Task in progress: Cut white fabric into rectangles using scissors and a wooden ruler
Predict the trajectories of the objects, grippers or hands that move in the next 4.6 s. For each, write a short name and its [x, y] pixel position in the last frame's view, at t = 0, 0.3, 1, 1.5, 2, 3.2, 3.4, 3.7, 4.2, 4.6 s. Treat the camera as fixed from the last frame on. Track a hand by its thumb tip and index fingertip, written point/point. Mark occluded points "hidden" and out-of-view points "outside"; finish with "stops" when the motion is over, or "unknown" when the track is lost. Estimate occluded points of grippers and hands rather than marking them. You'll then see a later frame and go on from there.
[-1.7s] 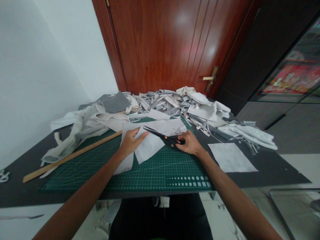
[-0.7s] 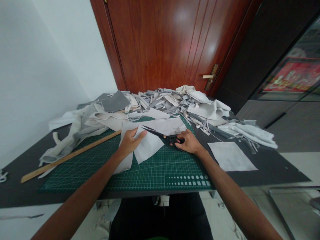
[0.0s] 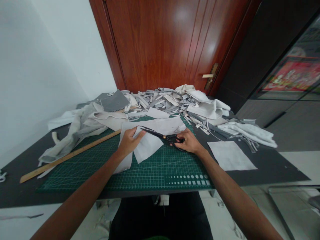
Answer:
black tailor's scissors: [166, 137] [166, 137] [166, 139] [165, 139] [165, 139] [165, 138] [165, 138] [168, 130] stops
small white fabric rectangle: [147, 146] [147, 146] [147, 147] [147, 150] [147, 149] [147, 149] [147, 149] [145, 138] [154, 159] [154, 163]
left hand: [144, 131]/[144, 135] [145, 131]/[144, 135] [147, 132]/[141, 139] [149, 135]/[146, 140] [149, 135]/[138, 143] [150, 135]/[137, 142] [150, 135]/[141, 142] [138, 122]/[138, 128] [155, 138]/[147, 146] [155, 140]/[148, 148]
right hand: [174, 143]/[181, 144] [174, 143]/[181, 144] [173, 145]/[181, 145] [172, 145]/[180, 145] [172, 145]/[180, 145] [172, 144]/[180, 145] [172, 143]/[181, 145] [174, 137]/[182, 142] stops

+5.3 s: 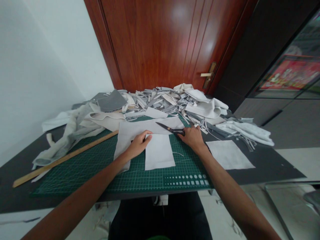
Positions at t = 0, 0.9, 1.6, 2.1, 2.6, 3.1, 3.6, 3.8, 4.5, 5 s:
wooden ruler: [69, 156] [69, 156] [69, 156] [70, 155] [106, 143] [150, 141] [145, 144] [145, 144] [149, 149] [153, 157]
left hand: [152, 136]/[152, 136] [153, 108]/[157, 108] [116, 135]/[118, 136] [82, 147]/[81, 151] [105, 141]/[110, 140] [156, 138]/[155, 143] [155, 139]/[153, 142] [155, 138]/[153, 142] [160, 143]/[157, 149] [165, 151]/[161, 155]
right hand: [178, 134]/[184, 134] [158, 126]/[156, 127] [158, 136]/[156, 143] [188, 123]/[187, 125] [192, 139]/[192, 139] [192, 140]/[194, 141] [179, 158]/[178, 153] [179, 155]/[181, 156] [195, 139]/[193, 135] [195, 140]/[195, 141]

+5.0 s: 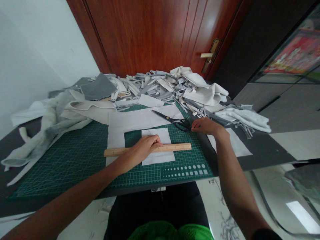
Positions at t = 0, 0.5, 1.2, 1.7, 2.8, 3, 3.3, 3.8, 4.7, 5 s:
wooden ruler: [149, 149] [150, 151] [150, 151] [145, 148] [149, 143] [151, 144] [152, 145] [153, 147] [158, 148] [159, 148]
pink tailor's chalk: hidden [189, 122] [153, 146] [161, 128] [163, 131] [162, 133] [161, 135] [160, 136] [162, 133] [161, 132]
left hand: [161, 143]/[158, 147] [143, 149]/[144, 139] [91, 149]/[96, 138] [162, 162]/[166, 146] [153, 145]/[158, 141] [152, 147]/[158, 143] [151, 148]/[159, 145] [151, 149]/[156, 149] [150, 153]/[159, 147] [146, 153]/[150, 146]
right hand: [193, 130]/[193, 131] [188, 122]/[187, 120] [151, 149]/[152, 148] [159, 131]/[160, 130] [164, 132]/[163, 132] [163, 135]/[162, 135] [160, 137]/[159, 136] [159, 138]/[158, 138] [161, 134]/[160, 134] [160, 133]/[160, 133]

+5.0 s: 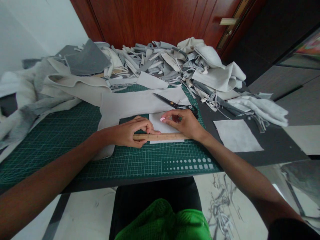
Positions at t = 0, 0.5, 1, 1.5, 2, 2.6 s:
pink tailor's chalk: [162, 119] [151, 141] [149, 142] [153, 141] [161, 140] [164, 140]
left hand: [145, 141]/[149, 134] [145, 141]/[147, 134] [144, 140]/[147, 135] [145, 140]/[144, 136] [145, 142]/[155, 139] [147, 143]/[154, 145]
right hand: [162, 121]/[161, 120] [153, 142]/[151, 142] [153, 142]/[151, 145] [157, 142]/[155, 145] [166, 141]/[163, 144] [169, 141]/[167, 144]

